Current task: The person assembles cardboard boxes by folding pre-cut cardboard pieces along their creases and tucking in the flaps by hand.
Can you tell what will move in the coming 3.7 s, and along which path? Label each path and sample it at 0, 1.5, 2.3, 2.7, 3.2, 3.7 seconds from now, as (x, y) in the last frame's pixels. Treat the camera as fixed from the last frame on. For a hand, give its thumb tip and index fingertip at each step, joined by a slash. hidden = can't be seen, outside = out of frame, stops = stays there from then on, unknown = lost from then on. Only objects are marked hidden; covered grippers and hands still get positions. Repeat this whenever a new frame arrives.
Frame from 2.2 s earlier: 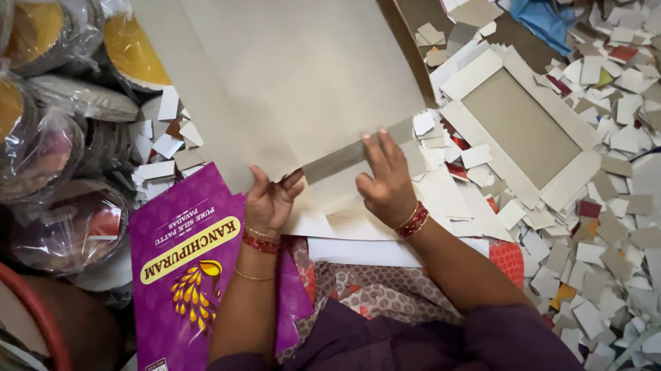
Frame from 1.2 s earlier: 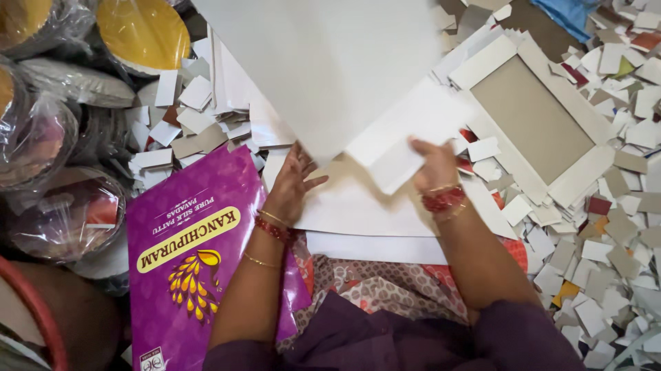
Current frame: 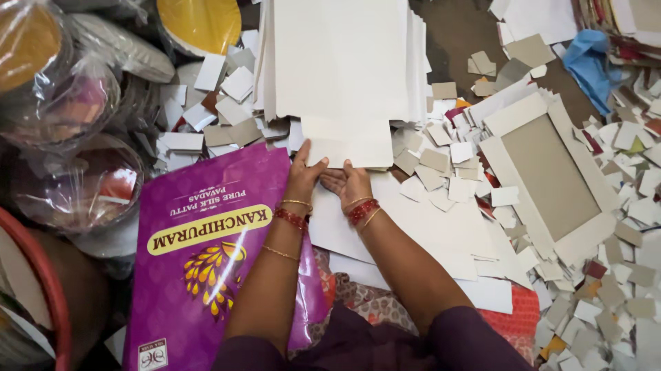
white and grey cardboard box blank: (549, 177) (549, 177) (549, 177) (563, 176) (551, 182) (640, 153)
left hand: (327, 160)/(312, 137) (308, 153)/(291, 138) (378, 175)/(357, 149) (330, 228)/(314, 211) (335, 227)/(313, 200) (345, 227)/(326, 194)
right hand: (349, 162)/(347, 157) (351, 125)/(354, 108) (489, 204)/(522, 189) (494, 198)/(526, 182) (494, 208)/(526, 192) (623, 188)/(632, 171)

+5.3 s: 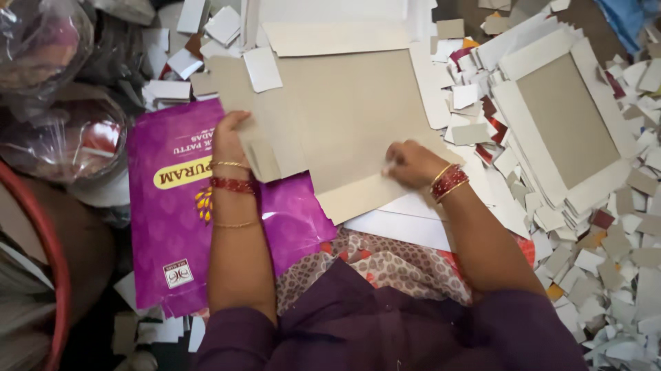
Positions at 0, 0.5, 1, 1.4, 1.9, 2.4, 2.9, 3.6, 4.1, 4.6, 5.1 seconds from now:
white and grey cardboard box blank: (336, 118) (368, 123) (377, 117) (383, 115) (359, 114) (351, 121) (339, 137) (338, 143) (340, 142) (349, 139) (376, 113)
small cardboard offcut tabs: (263, 160) (289, 168) (322, 179) (331, 181) (378, 176) (467, 122) hidden hidden hidden hidden hidden
left hand: (246, 111)/(252, 111) (290, 118)/(287, 110) (298, 126)/(289, 116) (297, 131)/(296, 118) (285, 127)/(280, 111) (273, 126)/(268, 117) (269, 124)/(246, 124) (282, 132)/(235, 109) (279, 127)/(243, 111) (259, 119)/(231, 107) (211, 108)/(228, 91)
right hand: (385, 173)/(390, 160) (425, 127)/(443, 101) (331, 205)/(325, 161) (333, 197)/(332, 159) (383, 184)/(383, 164) (473, 132)/(474, 105) (412, 157)/(437, 117) (407, 163)/(441, 134) (407, 160)/(434, 135) (470, 142)/(474, 134) (516, 105)/(511, 109)

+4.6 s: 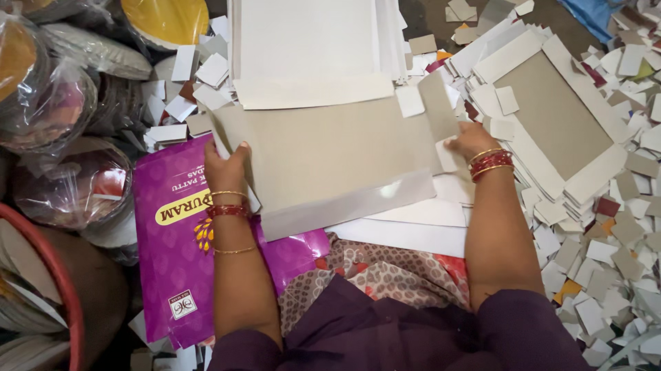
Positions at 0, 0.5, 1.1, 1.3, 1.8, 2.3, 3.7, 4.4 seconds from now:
white and grey cardboard box blank: (333, 153) (352, 126) (323, 76) (283, 94) (277, 101) (285, 102) (312, 129) (316, 135)
left hand: (245, 144)/(219, 136) (198, 138)/(213, 121) (281, 136)/(268, 130) (292, 137)/(240, 141) (297, 151)/(287, 155) (255, 156)/(226, 128) (256, 165)/(258, 134) (253, 170)/(256, 136)
right hand: (450, 143)/(453, 135) (488, 103)/(485, 107) (435, 127)/(438, 118) (380, 146)/(381, 129) (376, 162)/(396, 122) (351, 206)/(348, 167) (420, 182)/(418, 179) (380, 163)/(417, 122)

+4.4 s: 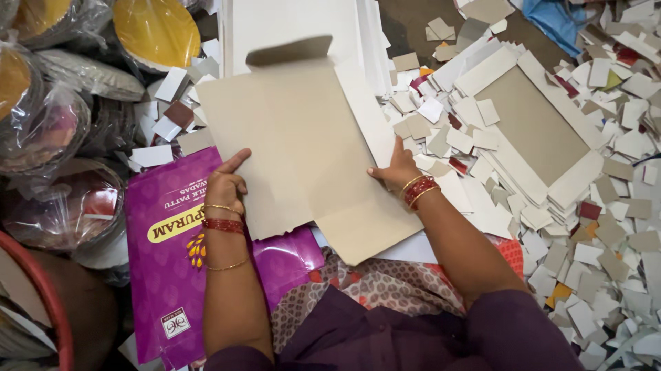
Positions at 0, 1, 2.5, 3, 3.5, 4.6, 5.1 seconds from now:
white and grey cardboard box blank: (305, 149) (328, 132) (284, 128) (341, 88) (347, 144) (337, 64) (315, 56)
left hand: (244, 185)/(246, 152) (239, 172)/(227, 141) (270, 179)/(285, 147) (283, 160)/(280, 161) (278, 176)/(260, 157) (183, 145)/(202, 112) (225, 138)/(234, 137)
right hand: (368, 174)/(401, 135) (422, 126)/(418, 123) (374, 176)/(362, 145) (430, 137)/(424, 139) (400, 146)/(395, 141) (431, 95)/(440, 80) (377, 86)/(379, 82)

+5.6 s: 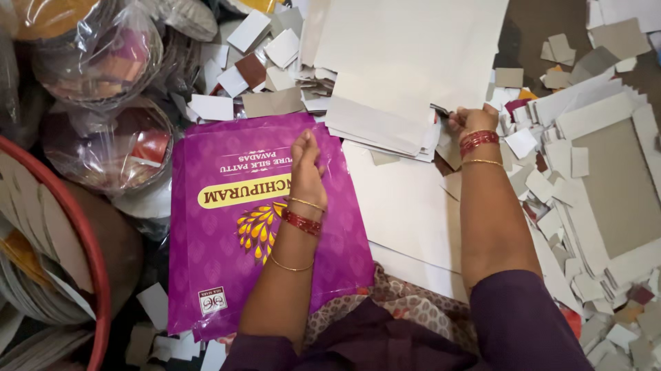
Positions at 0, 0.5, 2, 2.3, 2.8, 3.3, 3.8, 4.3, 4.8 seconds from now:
white and grey cardboard box blank: (617, 185) (617, 185) (617, 185) (629, 193) (651, 181) (461, 237) (434, 226) (432, 226) (414, 215)
left hand: (311, 134)/(314, 132) (314, 137)/(319, 135) (333, 145)/(333, 139) (336, 147)/(336, 141) (342, 143)/(341, 140) (355, 156)/(363, 159) (337, 159)/(347, 158) (363, 179)/(362, 175) (350, 180)/(356, 171)
right hand: (461, 111)/(484, 106) (366, 143)/(377, 106) (571, 234)/(600, 221) (566, 233)/(598, 223) (651, 227)/(645, 226) (526, 280)/(532, 301) (468, 335)/(466, 343) (459, 363)/(451, 344) (433, 162)/(438, 117)

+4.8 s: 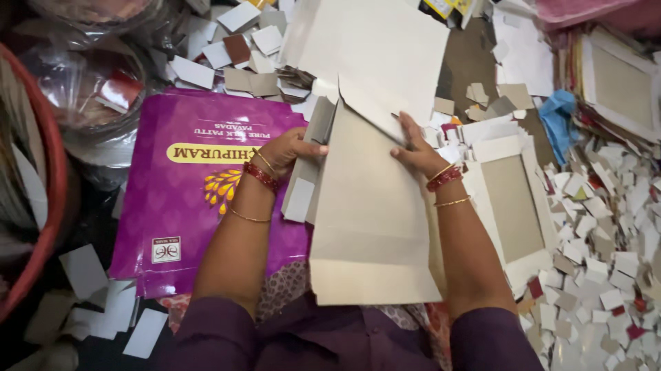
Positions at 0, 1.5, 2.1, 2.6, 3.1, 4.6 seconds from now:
white and grey cardboard box blank: (372, 196) (374, 217) (386, 214) (396, 217) (395, 214) (397, 232)
small cardboard offcut tabs: hidden (319, 123) (425, 116) hidden hidden hidden
small white cardboard offcut tab: (299, 200) (300, 206) (301, 219) (292, 230) (554, 201) hidden
left hand: (325, 149)/(329, 145) (311, 157)/(326, 142) (309, 166)/(317, 156) (310, 167)/(319, 156) (317, 162)/(324, 152) (314, 167)/(321, 156)
right hand: (392, 152)/(399, 117) (320, 143)/(326, 93) (423, 128)/(427, 122) (300, 233)/(295, 226) (553, 209)/(564, 200) (487, 216)/(492, 198)

